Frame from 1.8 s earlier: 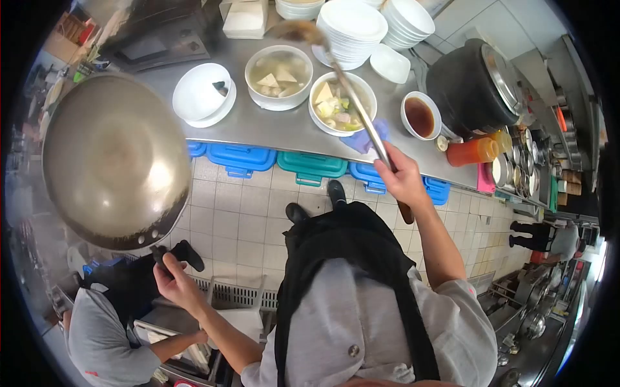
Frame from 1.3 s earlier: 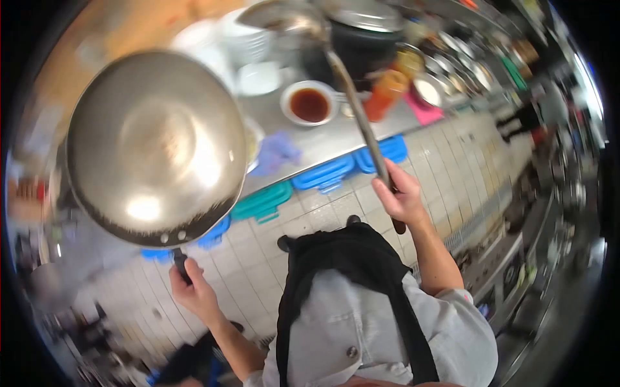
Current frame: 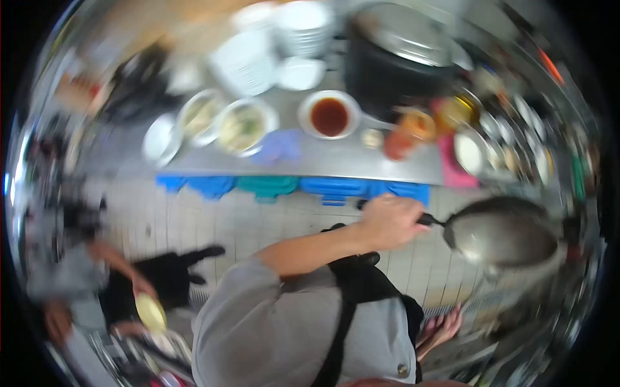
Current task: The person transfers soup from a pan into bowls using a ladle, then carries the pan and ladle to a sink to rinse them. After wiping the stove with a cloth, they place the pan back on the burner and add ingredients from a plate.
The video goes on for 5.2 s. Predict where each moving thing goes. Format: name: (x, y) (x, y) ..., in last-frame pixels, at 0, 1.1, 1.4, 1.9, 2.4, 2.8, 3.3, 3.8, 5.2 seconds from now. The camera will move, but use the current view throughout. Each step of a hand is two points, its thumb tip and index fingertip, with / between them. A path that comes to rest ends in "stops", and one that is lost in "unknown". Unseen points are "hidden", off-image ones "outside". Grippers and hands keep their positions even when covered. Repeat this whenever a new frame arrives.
steel wok with black handle: (501, 233) (514, 256) (532, 279) (532, 324) (534, 333) (537, 341) (526, 359) (508, 363) (499, 364)
long steel ladle with wooden handle: (474, 293) (493, 346) (515, 350) (505, 366) (512, 365) (520, 362) (515, 370) (510, 371) (516, 361)
left hand: (421, 229)/(410, 213) (507, 264)/(501, 253) (536, 268)/(534, 257) (542, 307)/(542, 298) (544, 320)/(545, 313) (548, 325)/(548, 320) (537, 345)/(538, 340) (520, 355)/(521, 350) (491, 385)/outside
right hand: (451, 312)/(460, 305) (483, 350)/(483, 346) (509, 350)/(508, 347) (504, 359)/(503, 358) (512, 359)/(511, 359) (524, 354)/(521, 355) (520, 359)/(518, 361) (516, 364)/(515, 364) (529, 352)/(525, 356)

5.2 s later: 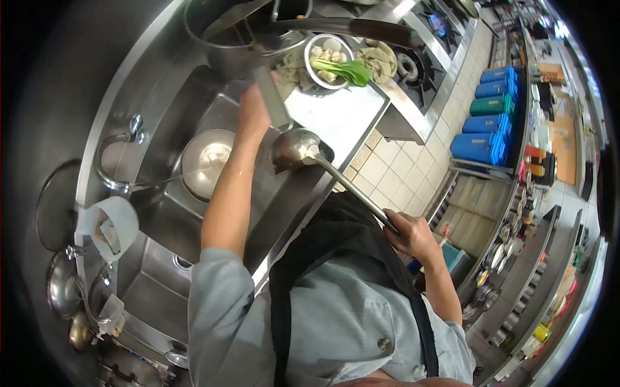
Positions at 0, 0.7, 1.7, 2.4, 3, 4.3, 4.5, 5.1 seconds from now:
steel wok with black handle: (209, 163) (209, 163) (209, 163) (209, 163) (215, 163) (214, 163) (214, 163) (221, 160)
long steel ladle with wooden handle: (346, 184) (396, 184) (416, 166) (267, 176) (249, 168) (283, 178) (285, 177) (299, 178)
crumpled olive-green cloth: (291, 74) (265, 85) (349, 98) (348, 110) stops
left hand: (275, 82)/(270, 70) (270, 72)/(264, 72) (366, 113)/(353, 85) (150, 185)/(156, 177) (243, 220)/(246, 223) (135, 126)/(140, 122) (128, 117)/(140, 117) (242, 214)/(230, 216)
right hand: (388, 228)/(386, 210) (418, 234)/(419, 219) (424, 226)/(428, 211) (326, 201)/(316, 186) (284, 187)/(287, 177) (340, 214)/(334, 196) (342, 211)/(336, 191) (358, 217)/(351, 196)

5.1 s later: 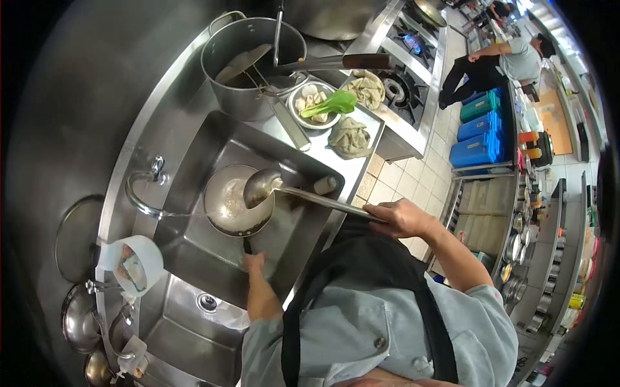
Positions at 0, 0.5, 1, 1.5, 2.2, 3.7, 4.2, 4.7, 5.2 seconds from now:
steel wok with black handle: (237, 201) (238, 192) (229, 222) (398, 189) (404, 72) stops
long steel ladle with wooden handle: (318, 199) (351, 193) (405, 183) (478, 159) (508, 70) outside outside (520, 22) (489, 68)
left hand: (263, 250)/(251, 254) (268, 236)/(271, 239) (262, 291)/(257, 297) (415, 286)/(406, 290) (415, 128)/(409, 125) (426, 113)/(422, 112) stops
right hand: (376, 225)/(366, 208) (402, 226)/(396, 208) (440, 216)/(436, 199) (482, 190)/(475, 181) (524, 105)/(507, 88) outside outside (526, 22)/(513, 18) (502, 75)/(488, 76)

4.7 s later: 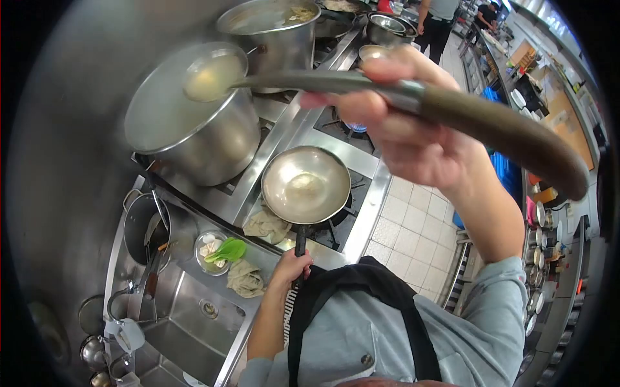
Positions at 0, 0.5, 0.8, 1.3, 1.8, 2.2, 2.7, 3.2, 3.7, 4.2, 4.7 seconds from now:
long steel ladle with wooden handle: (344, 82) (375, 189) (364, 208) (395, 144) (233, 113) (207, 120) (206, 100) (365, 95) (366, 205) (315, 96) (204, 121)
left hand: (311, 257)/(307, 255) (311, 257)/(307, 255) (304, 240)/(306, 252) (303, 240)/(305, 251) (312, 251)/(309, 250) (310, 252)/(307, 250) (311, 251)/(307, 249) (313, 250)/(307, 247) (311, 253)/(307, 251) stops
right hand: (375, 60)/(304, 99) (403, 196)/(379, 201) (384, 229)/(379, 234) (422, 202)/(406, 165) (236, 115)/(242, 125) (196, 111)/(190, 124) (222, 64)/(204, 89) (434, 91)/(370, 114) (385, 229)/(376, 222) (345, 136)/(334, 111) (202, 123)/(216, 131)

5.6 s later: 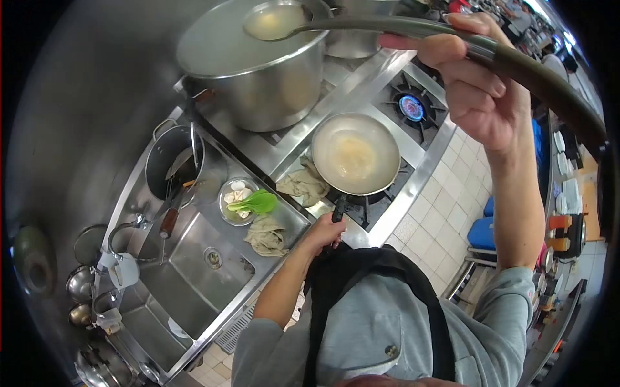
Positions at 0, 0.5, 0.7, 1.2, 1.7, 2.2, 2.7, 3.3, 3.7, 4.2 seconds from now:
long steel ladle with wooden handle: (407, 27) (484, 159) (444, 188) (451, 139) (298, 52) (281, 42) (382, 16) (473, 152) (421, 203) (436, 76)
right hand: (476, 20)/(435, 38) (521, 180)/(478, 167) (467, 207)/(444, 202) (465, 205)/(458, 166) (296, 53)/(308, 71) (284, 23)/(265, 38) outside/(377, 8) (516, 173)/(472, 161) (431, 223)/(419, 217) (468, 140)/(446, 95)

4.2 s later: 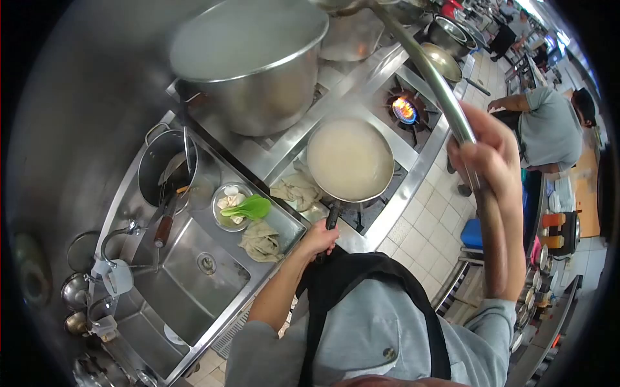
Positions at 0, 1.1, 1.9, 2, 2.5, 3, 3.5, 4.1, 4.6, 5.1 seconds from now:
steel wok with black handle: (350, 160) (346, 159) (355, 149) (361, 146) (398, 149) (421, 135) (425, 93) (416, 96) (418, 100) (414, 103)
long steel ladle with wooden handle: (436, 82) (274, 49) (442, 55) (486, 83) (517, 202) (479, 194) (494, 163) (491, 190) (482, 194) (472, 184)
left hand: (338, 231)/(335, 229) (331, 227)/(328, 227) (337, 222)/(334, 219) (344, 221)/(341, 218) (403, 227)/(399, 225) (432, 204)/(430, 202) (435, 144)/(433, 144) (431, 142)/(430, 141) (437, 147)/(435, 145) (438, 149)/(431, 149)
right hand: (468, 147)/(445, 101) (280, 31)/(275, 37) (484, 54)/(417, 57) (524, 83)/(454, 71) (532, 203)/(511, 203) (488, 225)/(478, 207) (493, 208)/(498, 190) (491, 217)/(492, 208) (491, 213)/(488, 205) (484, 203)/(483, 198)

